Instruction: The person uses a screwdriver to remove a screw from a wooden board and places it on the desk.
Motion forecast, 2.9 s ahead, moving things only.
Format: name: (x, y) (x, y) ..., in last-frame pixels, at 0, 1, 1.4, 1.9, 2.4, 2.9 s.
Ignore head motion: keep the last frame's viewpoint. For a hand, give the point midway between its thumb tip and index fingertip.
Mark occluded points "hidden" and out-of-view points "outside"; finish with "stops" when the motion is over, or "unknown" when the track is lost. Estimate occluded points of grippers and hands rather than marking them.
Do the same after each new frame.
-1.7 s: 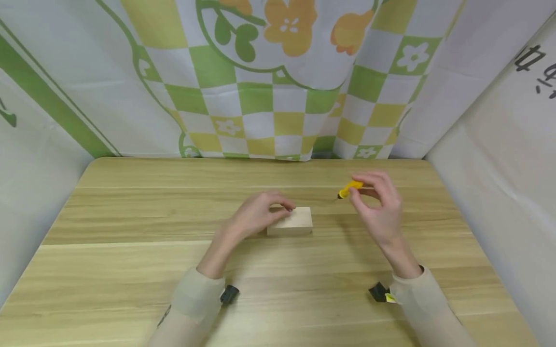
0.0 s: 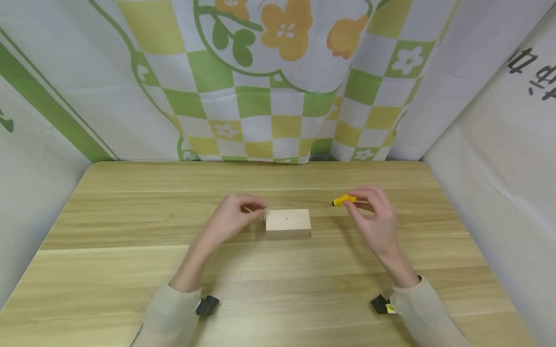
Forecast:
yellow-handled screwdriver: (341, 200) (342, 213) (342, 217) (339, 224) stops
small metal screw: (265, 214) (253, 216) (254, 222) (257, 227) (255, 232) (255, 232)
left hand: (259, 208) (247, 213) (247, 217) (250, 221) stops
right hand: (337, 199) (341, 216) (342, 225) (336, 233) (335, 238) (334, 238)

